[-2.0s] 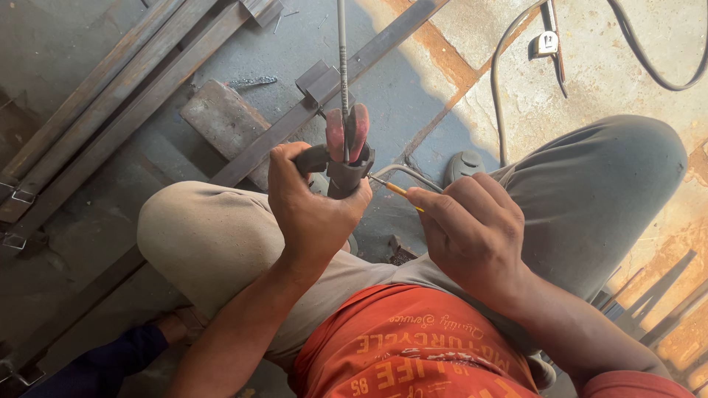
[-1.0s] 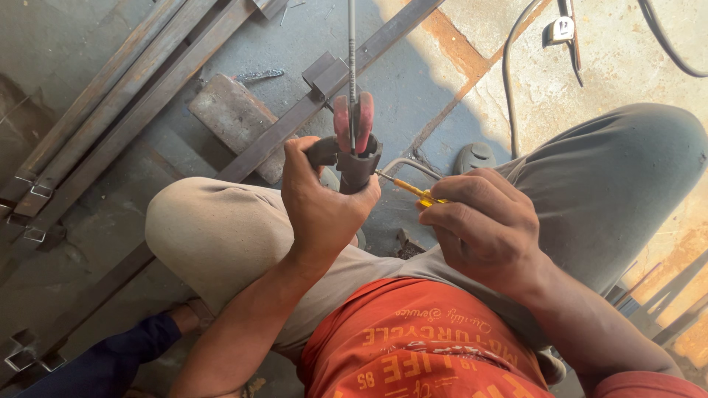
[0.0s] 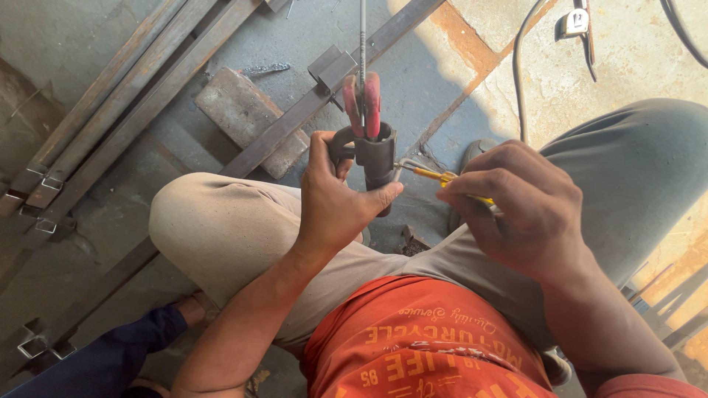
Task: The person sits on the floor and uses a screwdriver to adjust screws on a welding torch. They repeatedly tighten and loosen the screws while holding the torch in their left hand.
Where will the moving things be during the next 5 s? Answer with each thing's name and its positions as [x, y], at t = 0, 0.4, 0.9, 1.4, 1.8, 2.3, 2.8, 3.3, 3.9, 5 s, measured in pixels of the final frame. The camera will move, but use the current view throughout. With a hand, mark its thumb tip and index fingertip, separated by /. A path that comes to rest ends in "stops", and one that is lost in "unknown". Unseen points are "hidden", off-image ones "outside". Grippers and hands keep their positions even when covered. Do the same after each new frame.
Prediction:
red and black welding electrode holder: [374, 147] [375, 145] [386, 147] [385, 146] [392, 155] [389, 154] [378, 167] [375, 168] [390, 172] [397, 174]
yellow screwdriver: [450, 180] [483, 182] [474, 194] [466, 203] [458, 203] [472, 194] [502, 207] [503, 240] hidden hidden
small brass screw: [397, 165] [400, 187] [408, 170] [411, 168] [414, 174] [415, 179] [431, 191] hidden hidden hidden
left hand: [401, 186]/[351, 147] [414, 199]/[370, 152] [421, 204]/[374, 150] [421, 201]/[371, 151] [426, 204]/[369, 153] [418, 211]/[385, 154] [361, 178]/[384, 168] [348, 188]/[383, 179] [363, 199]/[399, 164] [411, 247]/[413, 179]
right hand: [446, 192]/[456, 184] [486, 188]/[492, 176] [439, 185]/[419, 170] [428, 179]/[427, 158] [422, 183]/[420, 171] [420, 193]/[420, 170] [442, 205]/[447, 184] [451, 234]/[445, 218] [412, 257]/[432, 210] [422, 249]/[445, 217]

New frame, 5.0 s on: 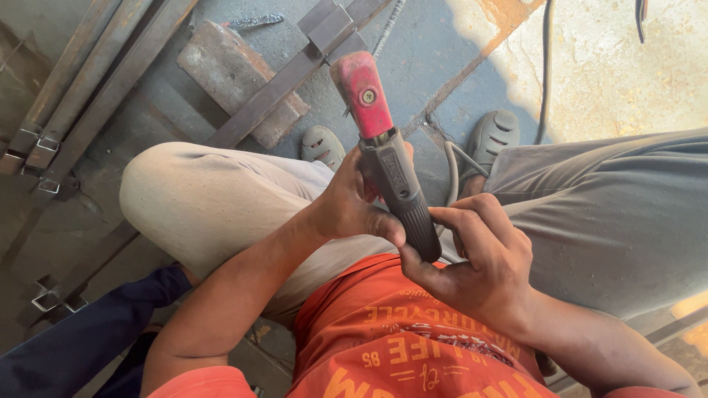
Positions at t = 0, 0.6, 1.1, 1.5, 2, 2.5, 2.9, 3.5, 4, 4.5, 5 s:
red and black welding electrode holder: [386, 158] [392, 150] [420, 103] [442, 100] [451, 94] [475, 106] [424, 91] [375, 117] [417, 131] [420, 131] [436, 147]
small brass screw: hidden hidden hidden hidden hidden hidden hidden hidden [495, 167] [442, 169] [449, 176]
left hand: [395, 240]/[405, 162] [378, 208]/[396, 136] [377, 121]/[388, 133] [398, 118]/[403, 128] [406, 116]/[412, 123] [415, 132]/[414, 125] [367, 100]/[381, 119] [337, 109]/[373, 104] [375, 122]/[412, 124] [374, 135]/[397, 143] [387, 157]/[399, 155]
right hand: [408, 240]/[434, 210] [427, 234]/[446, 199] [420, 185]/[449, 178] [431, 178]/[452, 166] [420, 191]/[454, 157] [435, 167]/[452, 135] [416, 180]/[460, 171] [444, 202]/[426, 182] [510, 174]/[527, 161] [455, 174]/[465, 165] [453, 176]/[474, 170]

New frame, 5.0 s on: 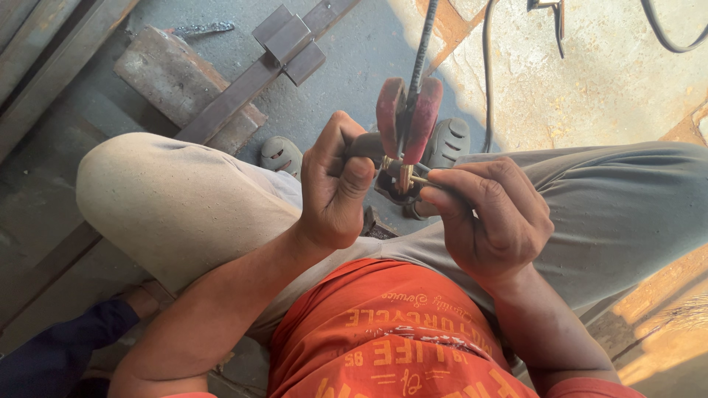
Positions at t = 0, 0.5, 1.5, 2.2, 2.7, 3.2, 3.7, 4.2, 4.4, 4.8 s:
red and black welding electrode holder: [407, 153] [420, 161] [417, 130] [438, 151] [437, 134] [455, 125] [430, 118] [434, 126] [438, 128] [441, 124]
yellow screwdriver: hidden hidden [479, 198] [523, 160] [497, 182] [501, 181] [505, 181] [504, 188] stops
small brass screw: [420, 180] [430, 186] [431, 167] [448, 187] [449, 161] [468, 158] [446, 159] [449, 167] [441, 166] [443, 163]
left hand: [362, 164]/[370, 162] [374, 170]/[371, 164] [374, 133]/[384, 152] [388, 157]/[393, 168] [397, 140]/[391, 150] [419, 141]/[406, 149] [388, 124]/[386, 153] [391, 128]/[387, 155] [395, 134]/[388, 156] [399, 128]/[394, 154]
right hand: [424, 180]/[444, 173] [428, 184]/[445, 182] [439, 166]/[455, 159] [450, 181]/[467, 176] [457, 155]/[465, 154] [485, 146]/[479, 159] [449, 164]/[458, 157] [443, 177]/[456, 167] [449, 168]/[457, 167] [447, 167]/[455, 159]

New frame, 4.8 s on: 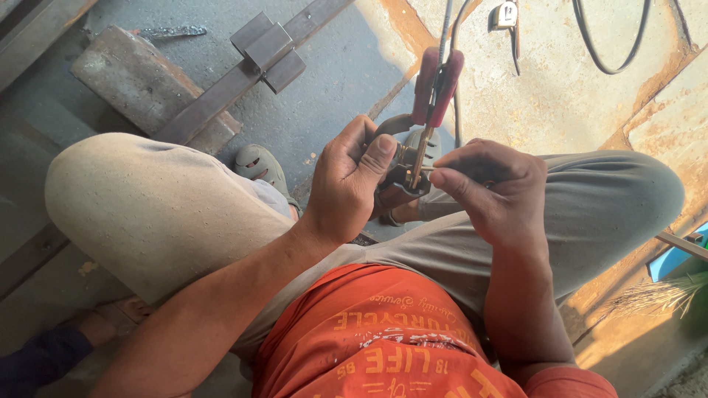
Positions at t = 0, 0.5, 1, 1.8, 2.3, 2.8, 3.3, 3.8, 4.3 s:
red and black welding electrode holder: [426, 133] [418, 138] [420, 140] [386, 120] [397, 136] [409, 140] [413, 148] [342, 156] [298, 179]
yellow screwdriver: [484, 191] [482, 193] [482, 191] hidden hidden hidden hidden [417, 206] [449, 247]
small brass screw: [427, 169] [422, 173] [422, 172] hidden hidden hidden hidden hidden [398, 194]
left hand: [387, 137]/[381, 162] [379, 140]/[371, 165] [384, 144]/[375, 161] [345, 119]/[346, 145] [362, 145]/[352, 147] [382, 152]/[365, 145] [427, 181]/[381, 157] [333, 197]/[343, 148] [286, 219]/[313, 195]
right hand: [431, 173]/[438, 166] [426, 182]/[442, 174] [426, 177]/[438, 169] [355, 206]/[370, 177] [363, 213]/[373, 186] [388, 188]/[390, 160] [405, 190]/[394, 165] [422, 189]/[415, 170] [377, 270]/[399, 202]

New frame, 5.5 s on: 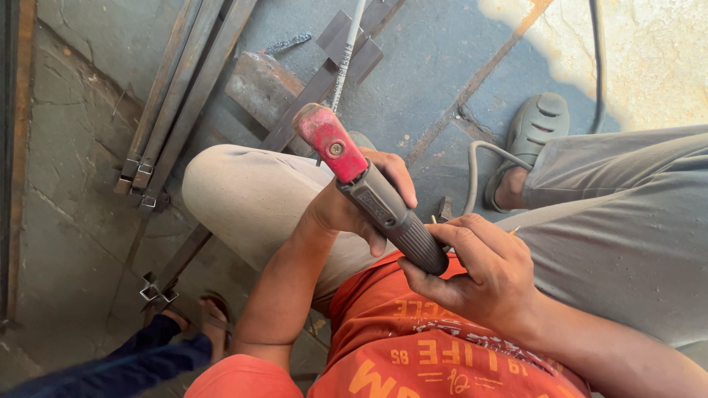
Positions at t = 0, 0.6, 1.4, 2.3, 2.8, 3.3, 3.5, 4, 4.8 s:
red and black welding electrode holder: [368, 190] [371, 196] [354, 191] [383, 186] [396, 184] [411, 175] [415, 175] [424, 180] [426, 178]
yellow screwdriver: [512, 233] [511, 232] [489, 256] hidden hidden hidden hidden hidden [549, 180]
small brass screw: [434, 220] [435, 221] [447, 200] [419, 228] [424, 219] [437, 210] [441, 210] [453, 215] [452, 214]
left hand: [376, 257]/[406, 199] [374, 259]/[411, 199] [364, 255]/[396, 195] [392, 254]/[417, 193] [401, 253]/[427, 191] [419, 248]/[437, 184] [423, 249]/[441, 187] [432, 253]/[443, 206] [425, 252]/[429, 208]
right hand: [412, 257]/[430, 233] [416, 255]/[433, 232] [434, 249]/[444, 212] [438, 247]/[439, 229] [439, 231]/[435, 216] [451, 208]/[448, 203] [453, 206]/[453, 199] [442, 219]/[468, 200] [456, 215]/[468, 202]

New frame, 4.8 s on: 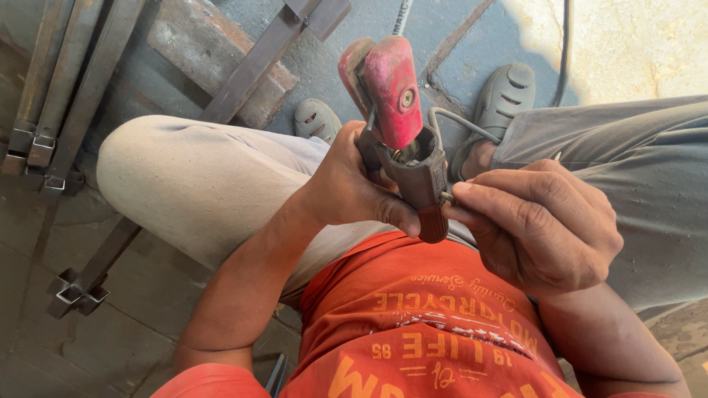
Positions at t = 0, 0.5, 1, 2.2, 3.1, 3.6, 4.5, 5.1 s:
red and black welding electrode holder: [409, 155] [415, 156] [419, 155] [372, 137] [402, 143] [407, 152] [407, 155] [414, 167]
yellow screwdriver: [556, 159] [566, 165] [568, 163] [518, 246] [524, 233] [530, 234] [524, 233] [522, 237]
small brass screw: [447, 197] [452, 197] [453, 196] [398, 179] [435, 187] [438, 193] [438, 190] [440, 199]
left hand: [410, 236]/[411, 188] [417, 237]/[406, 190] [422, 236]/[401, 189] [363, 214]/[402, 154] [404, 218]/[400, 169] [407, 224]/[405, 169] [410, 222]/[408, 170] [411, 234]/[414, 181]
right hand: [450, 198]/[466, 184] [447, 196]/[469, 185] [470, 184]/[467, 186] [497, 256]/[506, 233] [545, 234]/[557, 216] [520, 245]/[572, 225] [521, 238]/[551, 222] [516, 238]/[545, 224]

